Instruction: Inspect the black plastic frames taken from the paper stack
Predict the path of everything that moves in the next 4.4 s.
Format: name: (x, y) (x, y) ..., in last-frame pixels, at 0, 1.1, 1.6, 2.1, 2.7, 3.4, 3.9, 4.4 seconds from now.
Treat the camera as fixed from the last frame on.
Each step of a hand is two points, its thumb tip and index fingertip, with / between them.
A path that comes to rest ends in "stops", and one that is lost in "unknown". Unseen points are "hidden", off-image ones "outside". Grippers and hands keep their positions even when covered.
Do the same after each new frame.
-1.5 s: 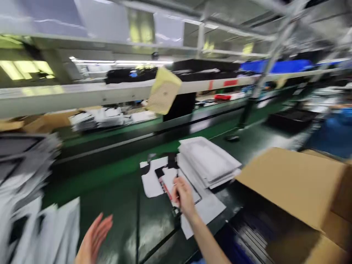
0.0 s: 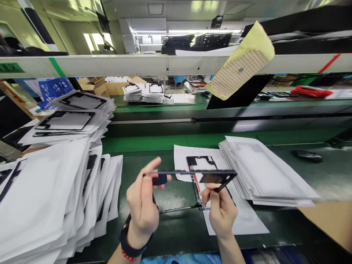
black plastic frame: (190, 189) (177, 205) (157, 209) (156, 209) (179, 165) (194, 183) (162, 184) (149, 194)
right hand: (212, 190)/(204, 188) (214, 200)/(206, 197) (243, 236)/(225, 231) (237, 254)/(218, 234) (218, 178)/(210, 178) (279, 229)/(240, 185) (207, 184)/(199, 191) (225, 187)/(217, 201)

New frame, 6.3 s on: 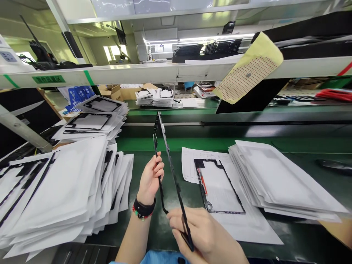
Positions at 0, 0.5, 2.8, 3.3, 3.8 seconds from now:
black plastic frame: (168, 180) (170, 174) (47, 179) hidden hidden
white paper sleeve: (283, 175) (283, 175) hidden hidden (211, 197)
left hand: (156, 158)/(158, 154) (155, 150)/(157, 151) (4, 199)/(8, 192) unknown
right hand: (177, 232)/(174, 237) (189, 207)/(180, 197) unknown

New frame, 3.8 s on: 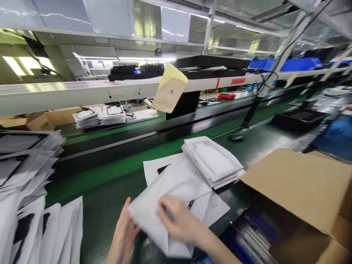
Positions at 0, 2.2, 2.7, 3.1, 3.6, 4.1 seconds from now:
white paper sleeve: (171, 205) hidden hidden outside stops
black plastic frame: hidden (138, 221) (135, 225) (133, 223) (122, 224) (127, 224)
right hand: (163, 207)/(165, 212) (130, 208)/(135, 208) (98, 232)/(94, 230) (157, 210)/(157, 214) (148, 230)/(141, 224) (158, 215)/(152, 215)

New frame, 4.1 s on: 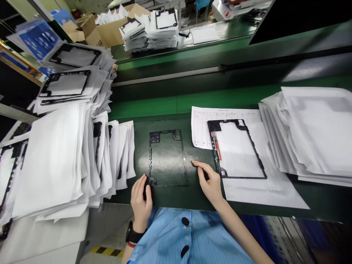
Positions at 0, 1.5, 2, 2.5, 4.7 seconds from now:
black plastic frame: (168, 158) (209, 183) (243, 204) (228, 196) (164, 189)
left hand: (148, 187)/(148, 176) (129, 196)/(163, 173) unknown
right hand: (200, 167)/(193, 165) (238, 184)/(223, 190) (230, 192)/(218, 192) (246, 193)/(239, 192) unknown

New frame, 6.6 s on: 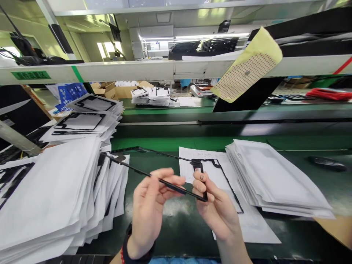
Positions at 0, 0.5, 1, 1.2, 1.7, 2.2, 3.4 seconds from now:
black plastic frame: (162, 170) (167, 180) (178, 158) (177, 160) (173, 159) (174, 160) (173, 195)
left hand: (159, 176)/(169, 169) (137, 153)/(144, 165) (161, 174)/(159, 164) (160, 172)/(159, 164) (155, 172)/(154, 163) (157, 171)/(155, 163) (150, 192)/(137, 202)
right hand: (206, 174)/(203, 180) (193, 180)/(187, 188) (198, 173)/(191, 170) (197, 172)/(193, 165) (193, 172)/(190, 165) (194, 173)/(191, 165) (196, 187)/(192, 186)

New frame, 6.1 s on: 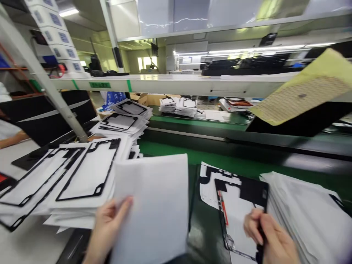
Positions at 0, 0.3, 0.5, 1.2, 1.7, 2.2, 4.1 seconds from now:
white paper sleeve: (152, 209) (83, 169) (94, 174) stops
black plastic frame: (228, 213) (221, 204) (215, 196) (166, 193) (229, 213) (255, 244) (211, 234)
left hand: (130, 194)/(129, 196) (75, 153)/(68, 151) (97, 150)/(80, 143) (175, 178)/(178, 181) (195, 201)/(207, 186) (226, 262)/(224, 213) (217, 244)/(207, 216)

